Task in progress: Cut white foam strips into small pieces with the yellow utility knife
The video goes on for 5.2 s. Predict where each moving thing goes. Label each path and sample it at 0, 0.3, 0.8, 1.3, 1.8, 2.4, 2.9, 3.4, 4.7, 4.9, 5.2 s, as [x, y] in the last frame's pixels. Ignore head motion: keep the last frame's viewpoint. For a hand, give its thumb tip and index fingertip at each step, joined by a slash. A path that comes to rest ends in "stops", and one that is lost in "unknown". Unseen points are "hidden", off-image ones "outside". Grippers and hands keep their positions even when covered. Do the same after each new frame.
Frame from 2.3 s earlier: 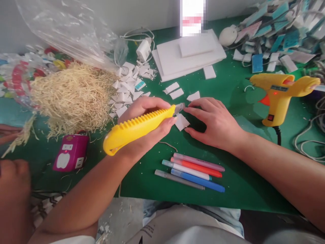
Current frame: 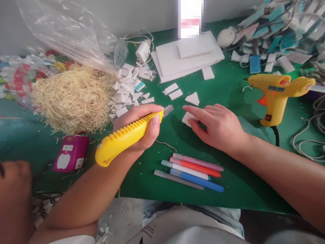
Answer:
yellow utility knife: [131, 134] [129, 135] [137, 133] [149, 137] [153, 137] [155, 138] [154, 141] [152, 142] [156, 140] [154, 142] [153, 141]
small white foam square: [189, 119] [185, 124] [185, 126] [186, 124] stops
left hand: [157, 115]/[160, 109] [156, 116]/[159, 109] [164, 114]/[165, 110] [175, 120]/[176, 118] [178, 122]/[178, 120] [180, 125]/[179, 121] [177, 125]/[179, 125] [175, 127]/[179, 128] [181, 125]/[181, 122] [179, 126]/[179, 125] [178, 125]/[179, 123]
right hand: [191, 118]/[183, 111] [189, 122]/[181, 119] [187, 128]/[181, 120] [185, 128]/[184, 122] [186, 127]/[185, 123] stops

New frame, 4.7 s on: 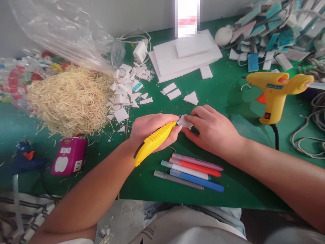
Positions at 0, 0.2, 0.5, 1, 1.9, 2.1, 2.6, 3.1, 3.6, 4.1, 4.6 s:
yellow utility knife: [155, 140] [153, 143] [152, 142] [150, 143] [148, 147] [151, 143] [146, 146] [144, 133] [157, 127] [160, 130] [159, 126]
left hand: [180, 125]/[180, 122] [178, 126]/[177, 125] [177, 125]/[177, 123] [177, 124]/[175, 123] [174, 127]/[174, 126] [177, 125]/[177, 123] [174, 125]/[175, 125] [169, 116]/[168, 103] [173, 118]/[174, 103] [173, 118]/[178, 105] [172, 115]/[175, 101]
right hand: [184, 126]/[186, 123] [184, 126]/[186, 124] [184, 126]/[186, 123] [184, 126]/[186, 123] [185, 127]/[186, 124] [184, 126]/[186, 124] [186, 127]/[185, 122] [190, 124]/[182, 115] [190, 123]/[182, 110] [191, 122]/[182, 111] [190, 123]/[182, 113]

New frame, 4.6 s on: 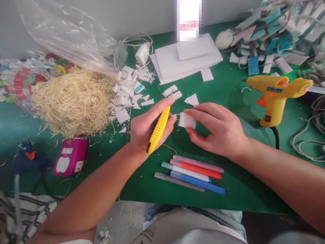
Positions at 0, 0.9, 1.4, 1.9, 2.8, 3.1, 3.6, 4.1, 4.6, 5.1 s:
yellow utility knife: [160, 127] [162, 129] [166, 130] [150, 130] [149, 126] [147, 127] [143, 126] [139, 133] [148, 137] [153, 138]
left hand: [173, 117]/[176, 103] [172, 117]/[176, 102] [173, 118]/[177, 105] [168, 114]/[171, 104] [170, 114]/[168, 100] [170, 112]/[169, 102] [168, 112]/[166, 102] [164, 120]/[166, 110] [173, 125]/[176, 119] [176, 127]/[180, 122]
right hand: [191, 125]/[184, 115] [191, 127]/[182, 116] [188, 129]/[180, 120] [190, 126]/[186, 119] [186, 132]/[185, 134] [192, 122]/[185, 119] [196, 126]/[178, 123] [189, 128]/[181, 120] [187, 127]/[183, 120] [186, 125]/[182, 119]

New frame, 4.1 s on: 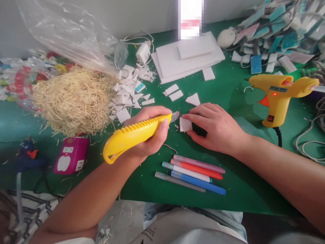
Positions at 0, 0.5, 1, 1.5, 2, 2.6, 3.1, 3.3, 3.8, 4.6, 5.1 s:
yellow utility knife: [139, 133] [148, 136] [153, 138] [154, 138] [155, 138] [153, 141] [147, 146] [142, 149] [141, 144] [152, 141] [154, 142]
left hand: [165, 120]/[167, 110] [174, 125]/[177, 119] [176, 127]/[181, 122] [177, 126]/[181, 122] [178, 127]/[183, 124] [177, 129]/[182, 127] [174, 131]/[179, 130] [173, 131]/[177, 130] [168, 124]/[173, 120] [177, 127]/[179, 123] [178, 128]/[182, 125]

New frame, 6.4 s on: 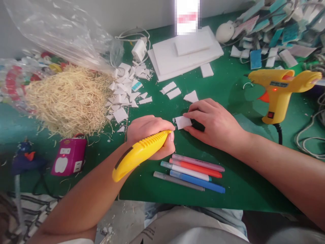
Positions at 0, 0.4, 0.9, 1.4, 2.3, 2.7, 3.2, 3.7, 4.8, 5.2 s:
yellow utility knife: [142, 151] [137, 150] [138, 146] [150, 142] [154, 142] [156, 144] [158, 148] [156, 148] [155, 137] [158, 135]
left hand: [171, 132]/[174, 131] [166, 128]/[171, 124] [167, 124]/[172, 122] [175, 126]/[178, 123] [178, 128]/[182, 125] [179, 128]/[183, 125] [178, 130]/[185, 128] [178, 130]/[184, 129] [180, 126]/[183, 124] [183, 126]/[185, 123]
right hand: [187, 124]/[183, 119] [195, 121]/[180, 113] [189, 126]/[177, 110] [188, 124]/[184, 116] stops

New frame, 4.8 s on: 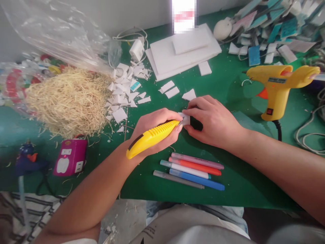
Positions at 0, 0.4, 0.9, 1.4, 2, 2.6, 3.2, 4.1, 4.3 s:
yellow utility knife: [153, 136] [156, 134] [154, 138] [149, 140] [153, 147] [153, 147] [152, 147] [154, 136] [152, 135]

